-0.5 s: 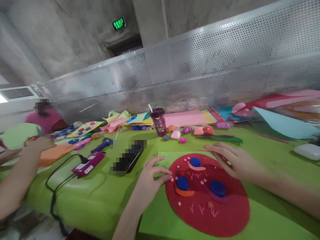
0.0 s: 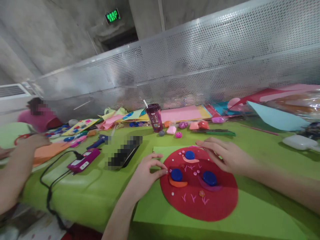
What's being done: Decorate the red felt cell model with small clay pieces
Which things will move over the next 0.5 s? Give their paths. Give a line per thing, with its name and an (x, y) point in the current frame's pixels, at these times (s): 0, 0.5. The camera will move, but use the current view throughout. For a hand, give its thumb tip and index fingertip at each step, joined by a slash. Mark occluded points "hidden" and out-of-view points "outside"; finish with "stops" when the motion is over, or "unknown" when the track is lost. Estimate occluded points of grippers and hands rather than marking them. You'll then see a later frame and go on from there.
left hand: (167, 168)/(166, 171) (159, 167)/(167, 163)

